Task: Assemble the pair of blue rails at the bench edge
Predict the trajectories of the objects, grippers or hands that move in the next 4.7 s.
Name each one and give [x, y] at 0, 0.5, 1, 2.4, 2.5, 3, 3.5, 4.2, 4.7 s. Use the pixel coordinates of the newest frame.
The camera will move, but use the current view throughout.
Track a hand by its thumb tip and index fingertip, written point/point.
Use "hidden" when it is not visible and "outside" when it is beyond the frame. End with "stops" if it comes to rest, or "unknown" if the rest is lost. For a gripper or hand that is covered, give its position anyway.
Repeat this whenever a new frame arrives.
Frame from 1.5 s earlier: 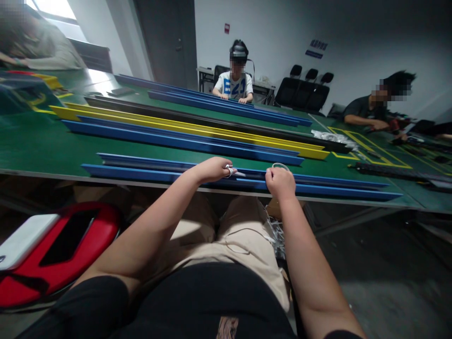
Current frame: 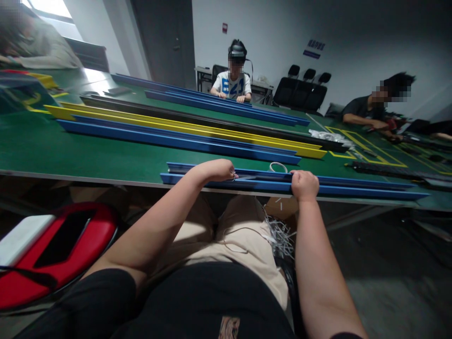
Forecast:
pair of long blue rails: [295, 184] [296, 184] [298, 184] [322, 186] [322, 186] [335, 185] [341, 186] stops
white tape backing strip: [235, 175] [235, 163] [231, 157] [230, 167] [230, 169] [232, 171] [229, 164] [231, 155] [255, 161]
left hand: [237, 179]/[229, 181] [239, 157]/[238, 160] [237, 153]/[232, 158] [234, 163]/[230, 168] [233, 167]/[228, 172] [235, 169]/[224, 174] [231, 145]/[228, 155] [230, 139]/[229, 146] [254, 160]/[258, 160]
right hand: [295, 174]/[289, 174] [293, 170]/[289, 177] [279, 171]/[276, 173] [287, 171]/[283, 173] [280, 170]/[277, 172] [281, 172]/[277, 173] [273, 172]/[270, 171] [247, 169]/[249, 153] [262, 165]/[256, 161]

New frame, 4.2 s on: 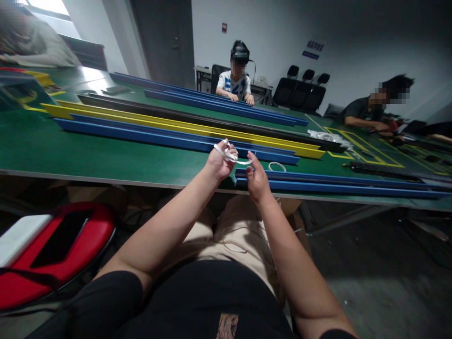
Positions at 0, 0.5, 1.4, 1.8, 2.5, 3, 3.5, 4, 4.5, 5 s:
pair of long blue rails: [338, 186] [338, 186] [335, 185] [322, 184] [322, 184] [322, 183] [325, 183] [327, 184] stops
white tape backing strip: [230, 154] [254, 161] hidden hidden hidden hidden hidden hidden hidden hidden
left hand: [228, 139]/[228, 146] [252, 159]/[256, 160] [246, 187]/[244, 169] [222, 180]/[222, 162] [222, 181]/[219, 163] [226, 181]/[223, 163] [230, 182]/[226, 165] stops
right hand: [246, 169]/[247, 152] [261, 165]/[255, 161] [282, 188]/[285, 171] [280, 184]/[285, 167] [280, 183]/[286, 169] [252, 179]/[258, 164] [258, 181]/[262, 167] [272, 184]/[281, 170] [288, 185]/[297, 171] [294, 182]/[311, 182]

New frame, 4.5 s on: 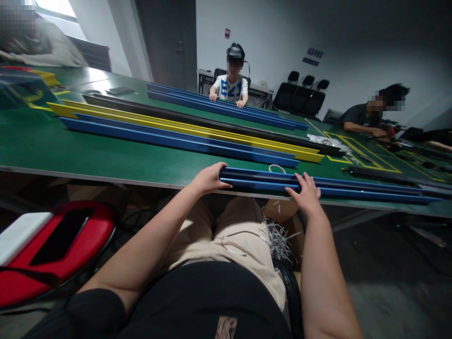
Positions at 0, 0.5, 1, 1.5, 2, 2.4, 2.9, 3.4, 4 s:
pair of long blue rails: [327, 187] [328, 188] [328, 187] [327, 188] [327, 188] [325, 189] [322, 187] [317, 183] [316, 189]
left hand: [230, 186]/[228, 168] [230, 186]/[228, 168] [231, 186]/[228, 168] [230, 186]/[228, 168] [230, 186]/[228, 167] [228, 186]/[228, 168] [225, 183]/[223, 163] [209, 166]/[200, 141] [210, 176]/[213, 147]
right hand: [287, 187]/[297, 174] [294, 185]/[311, 185] [279, 187]/[302, 182] [282, 190]/[286, 173] [281, 189]/[285, 172] [282, 189]/[287, 172] [297, 188]/[304, 174] [290, 186]/[295, 168] [279, 188]/[283, 171]

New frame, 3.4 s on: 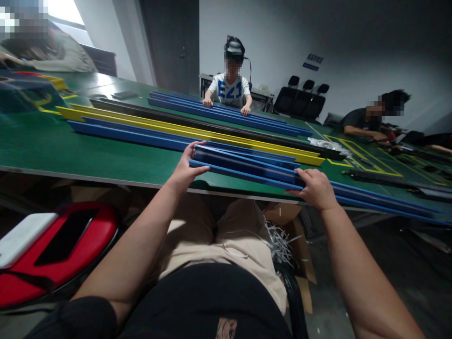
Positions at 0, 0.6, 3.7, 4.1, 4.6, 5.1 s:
pair of long blue rails: [316, 186] [316, 193] hidden [277, 126] [247, 154] [290, 176]
left hand: [211, 169]/[203, 145] [212, 179]/[215, 151] [270, 187]/[281, 171] [231, 135]/[214, 100] [219, 153]/[223, 133] [216, 172]/[220, 146]
right hand: [291, 189]/[295, 171] [280, 191]/[283, 175] unknown

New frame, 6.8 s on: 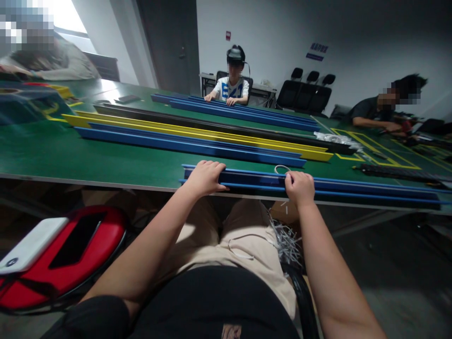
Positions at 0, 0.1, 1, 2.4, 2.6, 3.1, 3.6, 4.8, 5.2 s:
pair of long blue rails: [311, 188] [313, 189] [325, 188] [333, 188] [333, 188] [332, 187] [332, 187] [339, 187] [336, 187]
right hand: [287, 175]/[284, 176] [288, 175]/[286, 177] [278, 173]/[277, 178] [267, 172]/[263, 173] stops

